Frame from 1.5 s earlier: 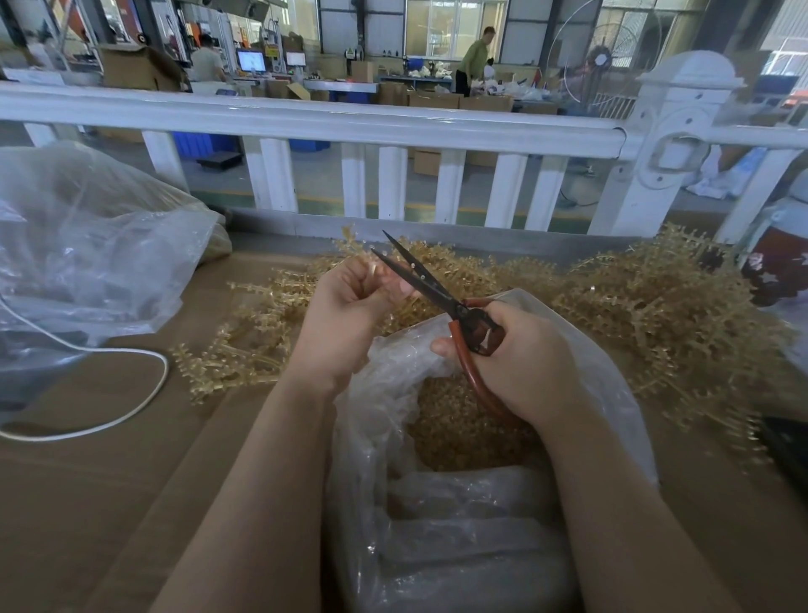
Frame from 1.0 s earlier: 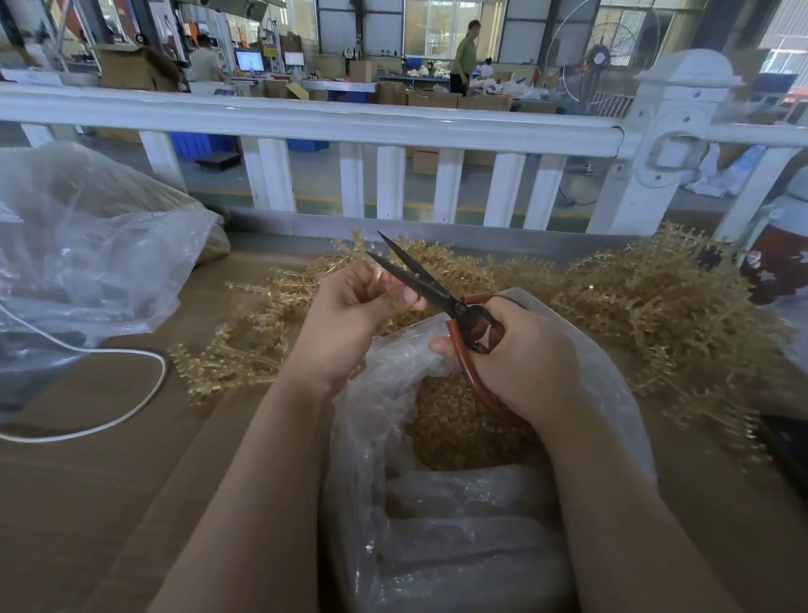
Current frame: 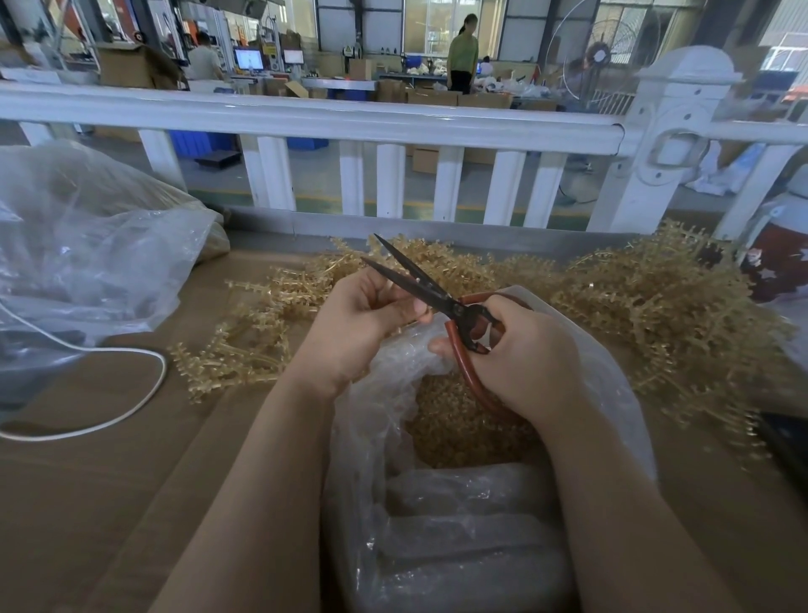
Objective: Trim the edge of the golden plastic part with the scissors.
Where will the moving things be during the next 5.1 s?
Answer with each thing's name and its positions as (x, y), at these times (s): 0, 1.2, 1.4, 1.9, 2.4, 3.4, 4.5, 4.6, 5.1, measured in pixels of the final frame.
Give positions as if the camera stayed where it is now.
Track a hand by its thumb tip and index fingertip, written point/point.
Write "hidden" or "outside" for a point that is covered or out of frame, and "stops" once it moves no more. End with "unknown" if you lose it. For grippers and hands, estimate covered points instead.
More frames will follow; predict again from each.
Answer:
red-handled scissors: (457, 311) (459, 306) (458, 306) (459, 308) (459, 308) (489, 286) (456, 307) stops
golden plastic sprig: (407, 310) (406, 308) (405, 308) (408, 311) (407, 311) (447, 314) (406, 317) stops
left hand: (423, 307)/(427, 301) (412, 290)/(422, 285) (418, 291)/(426, 285) (424, 301)/(432, 295) (423, 298)/(426, 306) (451, 320)/(455, 304) (404, 290)/(423, 291) (404, 292)/(422, 291) (411, 287)/(426, 293)
right hand: (436, 332)/(459, 322) (434, 332)/(464, 314) (434, 332)/(464, 317) (436, 330)/(462, 311) (441, 328)/(465, 322) (456, 306)/(463, 305) (426, 335)/(465, 320) (427, 335)/(468, 322) (439, 328)/(466, 315)

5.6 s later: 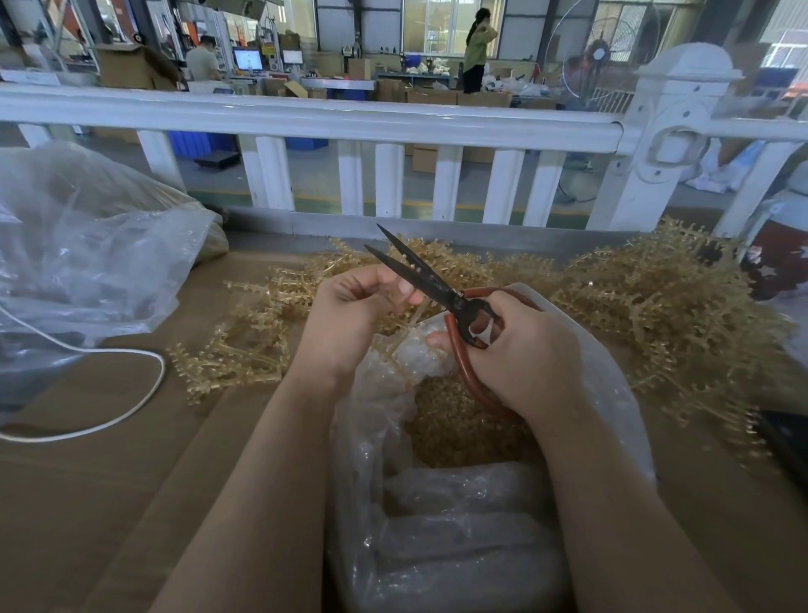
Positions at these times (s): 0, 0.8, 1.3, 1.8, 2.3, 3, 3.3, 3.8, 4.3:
red-handled scissors: (456, 303) (457, 304) (457, 303) (457, 303) (457, 305) (468, 291) (526, 266) (533, 264) (521, 267)
golden plastic sprig: (404, 316) (405, 317) (405, 317) (405, 318) (406, 319) (429, 320) (448, 304) (450, 297) (443, 291)
left hand: (413, 282)/(425, 288) (402, 280)/(415, 274) (403, 284)/(417, 276) (401, 288)/(420, 277) (399, 284)/(420, 276) (424, 283)/(433, 288) (424, 277)/(388, 276) (455, 327)/(457, 321) (455, 324)/(445, 318)
right hand: (434, 325)/(465, 317) (431, 326)/(467, 319) (431, 329)/(466, 318) (432, 324)/(468, 326) (432, 328)/(464, 327) (440, 323)/(445, 320) (480, 297)/(474, 300) (481, 286)/(475, 292) (473, 294)/(474, 295)

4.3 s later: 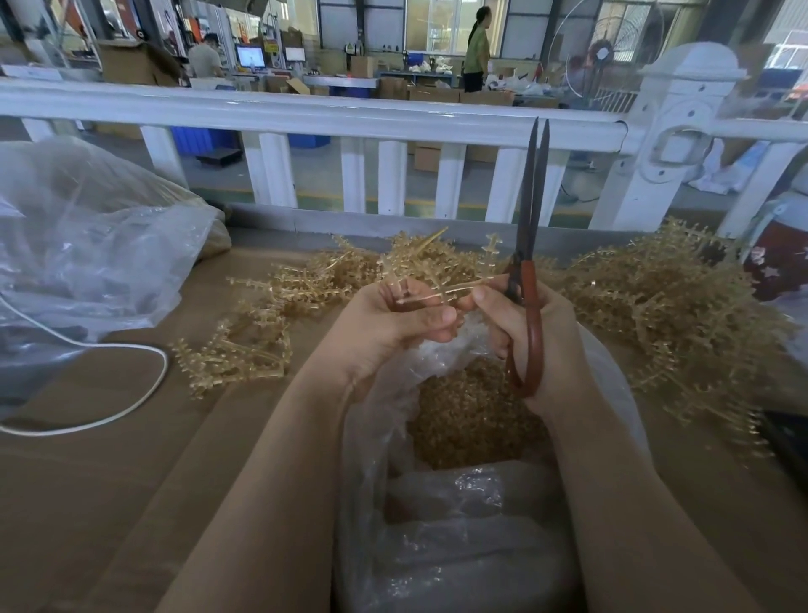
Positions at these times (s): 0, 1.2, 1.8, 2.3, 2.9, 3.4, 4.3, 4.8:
red-handled scissors: (524, 265) (455, 303) (454, 306) (454, 306) (455, 304) (477, 285) (474, 279) (455, 301)
golden plastic sprig: (446, 288) (349, 246) (347, 247) (349, 249) (359, 253) (376, 262) (420, 271) (382, 275)
left hand: (458, 322)/(447, 315) (398, 275)/(373, 258) (400, 277)/(376, 259) (397, 278)/(383, 266) (405, 288)/(393, 268) (413, 290)/(384, 262) (434, 291)/(428, 290) (401, 283)/(410, 288)
right hand: (475, 291)/(476, 292) (427, 330)/(457, 319) (430, 333)/(457, 320) (430, 328)/(458, 319) (432, 323)/(464, 326) (446, 303)/(461, 318) (443, 305)/(456, 317) (432, 328)/(472, 317)

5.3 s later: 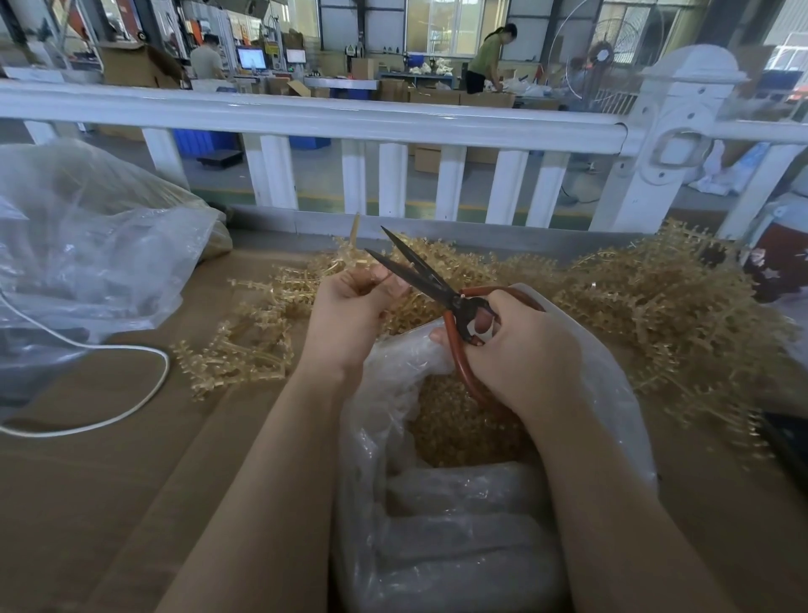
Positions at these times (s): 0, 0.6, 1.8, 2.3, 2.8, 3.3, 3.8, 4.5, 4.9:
red-handled scissors: (456, 302) (458, 304) (458, 302) (458, 301) (457, 304) (458, 305) (472, 294) (503, 274) (495, 278)
golden plastic sprig: (381, 273) (382, 271) (393, 267) (397, 266) (403, 266) (404, 266) (411, 284) (437, 306) (420, 288)
left hand: (400, 283)/(405, 289) (400, 277)/(397, 287) (402, 280)/(414, 273) (411, 278)/(418, 279) (408, 280)/(415, 282) (409, 280)/(420, 278) (400, 283)/(406, 287) (427, 283)/(432, 292) (401, 273)/(406, 280)
right hand: (433, 328)/(477, 332) (436, 323)/(476, 333) (436, 325)/(475, 321) (436, 322)/(477, 330) (434, 321)/(472, 325) (434, 323)/(471, 328) (445, 314)/(469, 320) (466, 298)/(470, 302) (459, 297)/(478, 302)

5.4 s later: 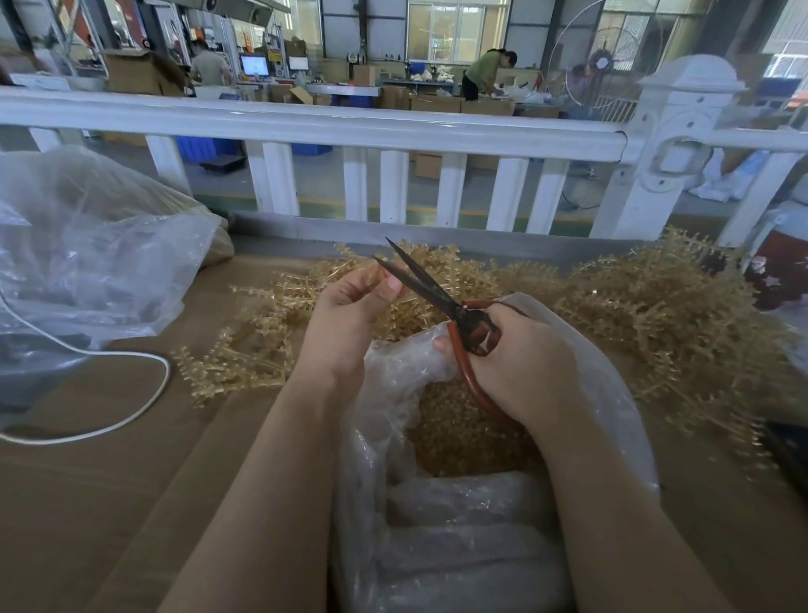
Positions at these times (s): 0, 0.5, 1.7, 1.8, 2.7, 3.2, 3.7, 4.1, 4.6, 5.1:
red-handled scissors: (460, 315) (458, 315) (456, 312) (456, 311) (494, 281) (539, 266) (525, 265) (471, 302) (459, 311) (457, 312)
golden plastic sprig: (407, 286) (407, 284) (408, 282) (408, 282) (446, 309) (464, 291) (431, 277) (408, 270) (404, 274) (400, 272)
left hand: (402, 281)/(414, 279) (406, 281)/(411, 281) (404, 279)/(411, 283) (402, 278)/(408, 281) (432, 287)/(437, 296) (447, 331)/(461, 332) (425, 302)/(437, 294) (413, 294)/(414, 285) (409, 293)/(412, 278) (408, 292)/(411, 285)
right hand: (440, 330)/(468, 336) (431, 335)/(462, 336) (433, 330)/(463, 337) (431, 332)/(462, 341) (447, 318)/(452, 315) (487, 298)/(489, 301) (488, 287)/(486, 294) (435, 332)/(465, 331) (425, 346)/(462, 324) (425, 346)/(462, 330)

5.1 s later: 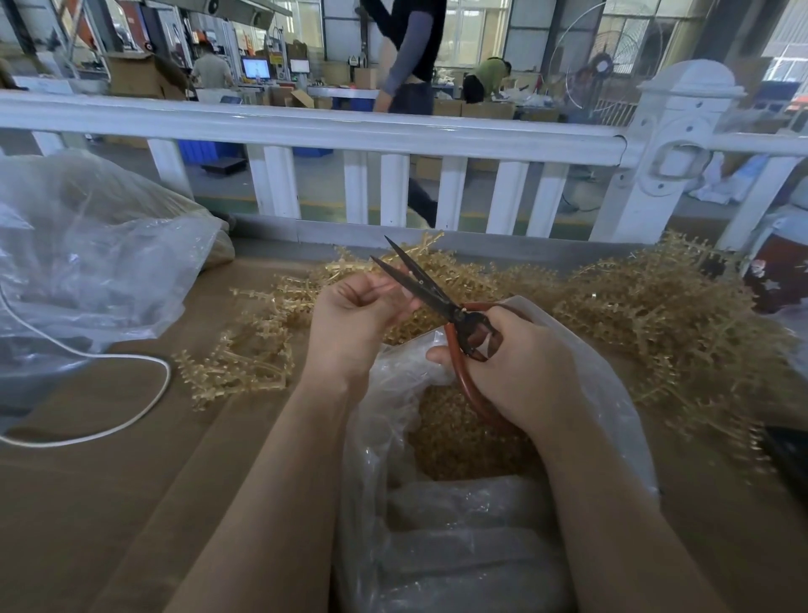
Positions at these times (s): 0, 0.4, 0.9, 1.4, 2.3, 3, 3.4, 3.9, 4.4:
red-handled scissors: (457, 316) (455, 317) (458, 315) (460, 316) (489, 293) (466, 316) stops
golden plastic sprig: (400, 276) (397, 279) (388, 291) (389, 290) (436, 298) (408, 290) stops
left hand: (408, 295)/(411, 288) (409, 294)/(411, 286) (412, 301)/(416, 295) (412, 299)/(417, 293) (451, 307)/(453, 317) (414, 304)/(428, 298) (412, 300)/(431, 295) stops
right hand: (425, 350)/(462, 333) (428, 349)/(460, 340) (432, 342)/(469, 331) (436, 341)/(471, 337) (458, 321)/(459, 326) (438, 343)/(470, 329) (443, 338)/(478, 329) stops

